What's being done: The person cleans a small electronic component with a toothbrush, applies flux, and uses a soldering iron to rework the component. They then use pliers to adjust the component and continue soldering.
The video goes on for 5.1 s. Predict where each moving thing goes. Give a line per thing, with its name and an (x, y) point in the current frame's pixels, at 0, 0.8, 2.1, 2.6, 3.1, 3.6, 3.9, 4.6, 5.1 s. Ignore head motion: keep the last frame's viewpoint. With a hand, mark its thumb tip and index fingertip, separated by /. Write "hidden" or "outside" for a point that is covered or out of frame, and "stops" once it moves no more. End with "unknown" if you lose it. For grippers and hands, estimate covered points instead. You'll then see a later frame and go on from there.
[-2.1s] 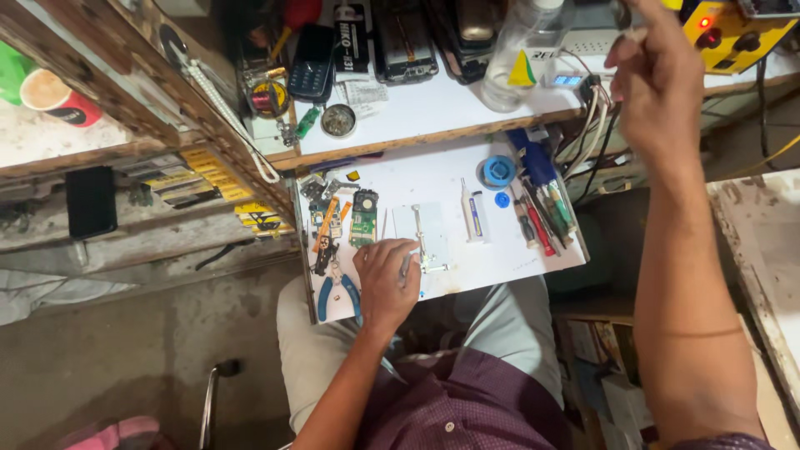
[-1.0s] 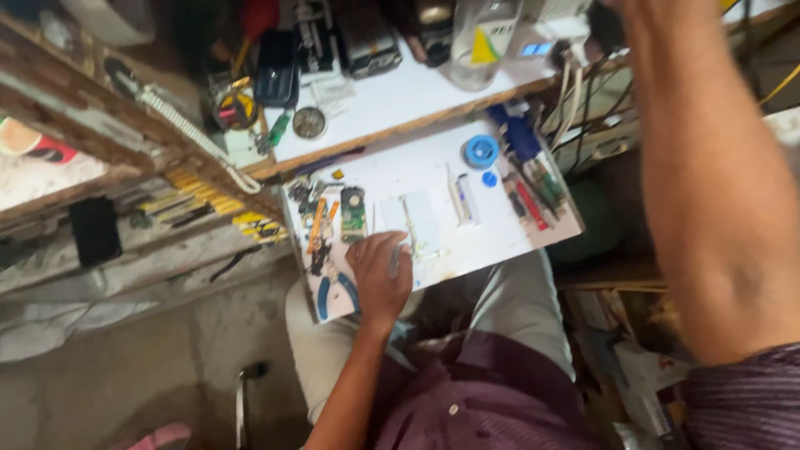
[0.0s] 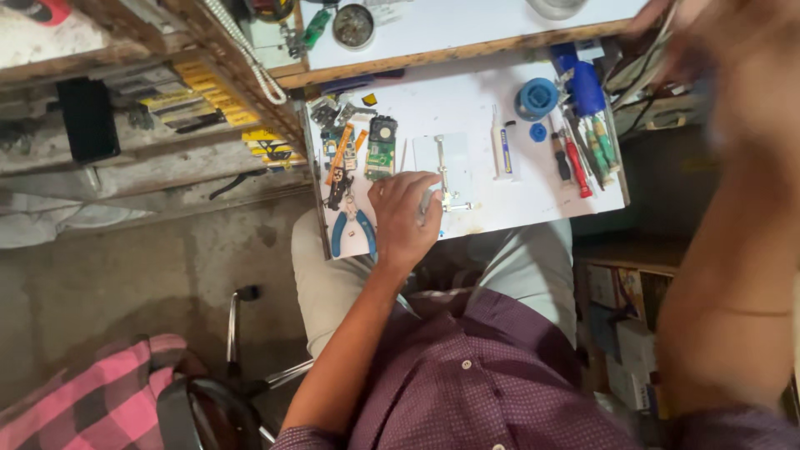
white and blue toothbrush: hidden (559, 205) (568, 203) (559, 212) (538, 229) (526, 236) (516, 250) (498, 258) (497, 262)
left hand: (438, 197)/(437, 179) (497, 238)/(478, 206) (521, 229)/(505, 198) (513, 234)/(497, 200) (487, 253)/(475, 218) (469, 266)/(455, 234) (465, 272)/(451, 240) (454, 277)/(442, 245) (450, 282)/(437, 250)
right hand: (661, 11)/(657, 7) (560, 214)/(552, 197) (567, 204)/(561, 195) (557, 216)/(549, 203) (533, 233)/(527, 222) (526, 237)/(523, 225) (515, 253)/(509, 239) (495, 264)/(491, 253) (491, 265)/(486, 256)

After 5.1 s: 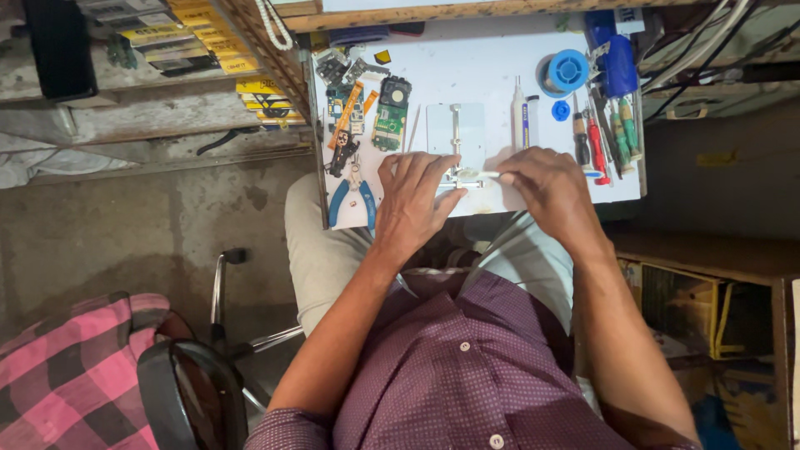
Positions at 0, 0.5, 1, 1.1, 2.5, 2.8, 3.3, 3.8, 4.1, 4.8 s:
white and blue toothbrush: (512, 175) (508, 172) (518, 164) (521, 157) (503, 172) (502, 173) (488, 182) (480, 181) (538, 137) (529, 113)
left hand: (463, 195)/(454, 158) (461, 192)/(453, 154) (469, 184)/(460, 140) (470, 181)/(461, 136) (478, 156)/(479, 109) (480, 156)/(481, 109) (473, 160)/(475, 113) (464, 160)/(467, 111) (463, 159)/(465, 112) (464, 150)/(460, 102)
right hand: (506, 178)/(503, 168) (502, 176)/(501, 165) (513, 168)/(510, 157) (520, 162)/(513, 147) (501, 178)/(508, 145) (497, 175)/(506, 144) (485, 191)/(496, 159) (478, 191)/(489, 155) (533, 150)/(539, 121) (543, 126)/(527, 110)

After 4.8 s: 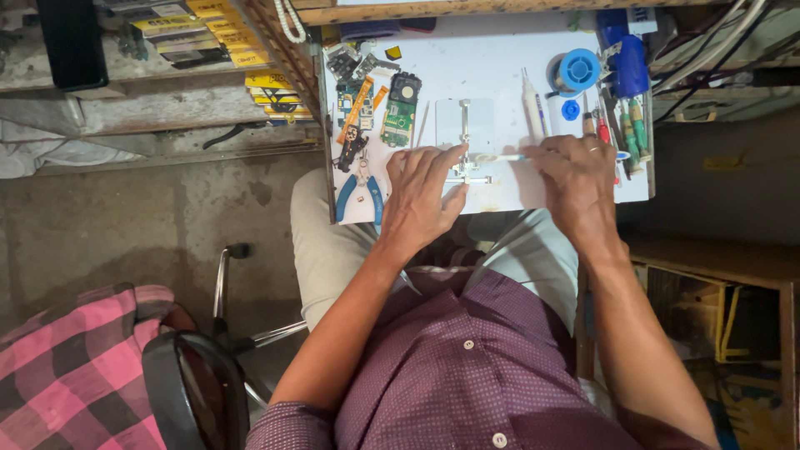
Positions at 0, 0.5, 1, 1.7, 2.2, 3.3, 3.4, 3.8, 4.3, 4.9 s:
white and blue toothbrush: (528, 156) (520, 157) (506, 167) (495, 168) (497, 167) (492, 165) (500, 158) (491, 163) (495, 156) (495, 150)
left hand: (463, 189)/(459, 145) (459, 190)/(457, 145) (452, 192)/(448, 148) (447, 191)/(443, 147) (448, 187)/(445, 143) (445, 186)/(441, 141) (445, 186)/(441, 142) (443, 184)/(440, 140) (444, 181)/(440, 136) (443, 177)/(439, 131)
right hand: (541, 169)/(526, 154) (540, 171)/(521, 152) (526, 179)/(508, 164) (517, 180)/(498, 161) (517, 182)/(496, 162) (514, 181)/(492, 160) (520, 174)/(503, 151) (512, 183)/(492, 159) (515, 177)/(496, 153) (512, 170)/(496, 146)

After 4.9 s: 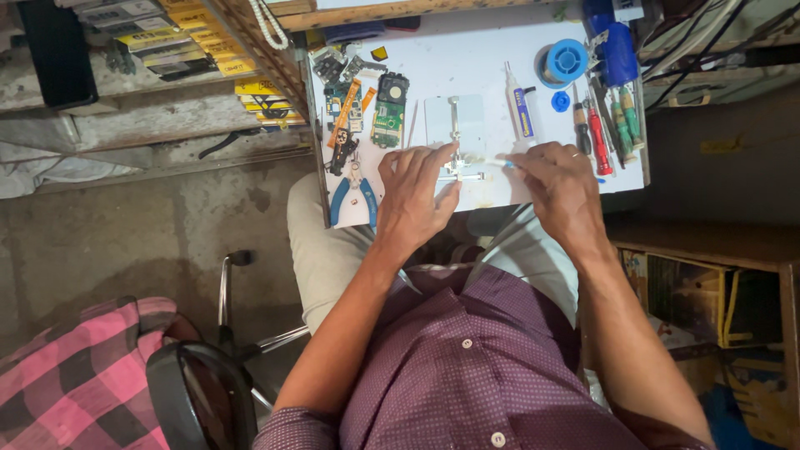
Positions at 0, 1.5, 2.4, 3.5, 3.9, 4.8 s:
white and blue toothbrush: (512, 164) (494, 122) stops
small green circuit board: (456, 165) (456, 165) (456, 165) (456, 165) (456, 165) (440, 158)
left hand: (457, 187)/(452, 143) (456, 183)/(450, 150) (433, 163)/(436, 159) stops
right hand: (525, 177)/(509, 155) (471, 150)/(467, 129) (462, 152)/(449, 135) (459, 155)/(446, 137) (461, 157)/(448, 136) (457, 158)/(437, 97)

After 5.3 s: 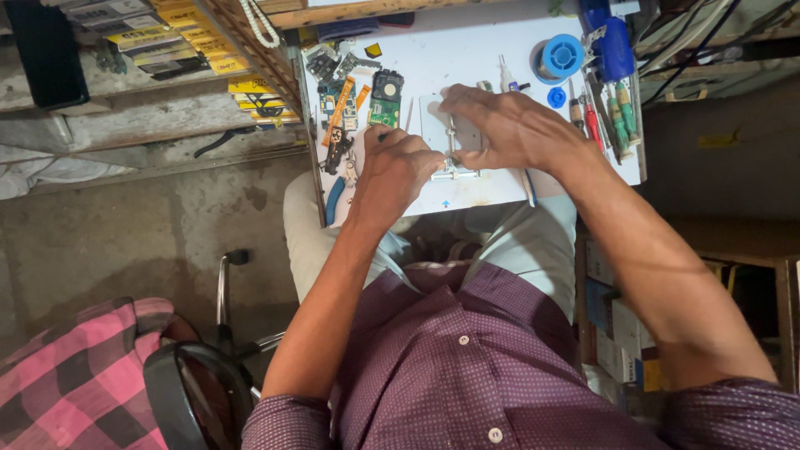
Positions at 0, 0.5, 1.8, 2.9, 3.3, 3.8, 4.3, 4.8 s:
small green circuit board: (451, 164) (449, 163) (452, 131) (475, 161) (470, 158) (469, 151) (480, 143) (486, 146)
left hand: (436, 167)/(440, 162) (429, 164)/(436, 163) (438, 145)/(433, 134) (456, 162)/(463, 146) (453, 160)/(457, 149) (454, 156)/(455, 147) (458, 155)/(458, 130) (458, 149)/(466, 100)
right hand: (467, 159)/(441, 103) (462, 157)/(440, 109) (455, 155)/(456, 145) (495, 161)/(488, 167) (489, 158)/(482, 162) (486, 146)/(478, 150) (496, 145)/(492, 134) (503, 147)/(500, 139)

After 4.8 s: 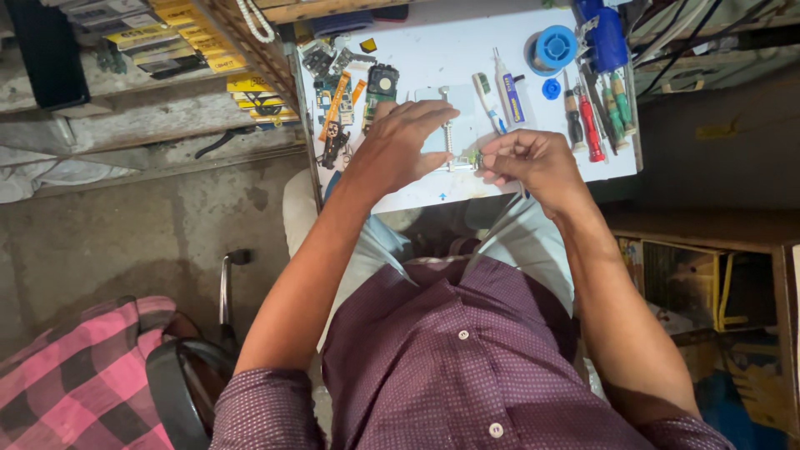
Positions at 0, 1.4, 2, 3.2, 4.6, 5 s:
small green circuit board: (474, 159) (462, 162) (452, 160) (447, 161) stops
left hand: (445, 164)/(451, 115) (442, 159)/(444, 82) (448, 158)/(446, 79) (440, 154)/(440, 85) stops
right hand: (490, 160)/(487, 152) (479, 165)/(474, 156) (467, 166)/(464, 155) (461, 164)/(454, 156) stops

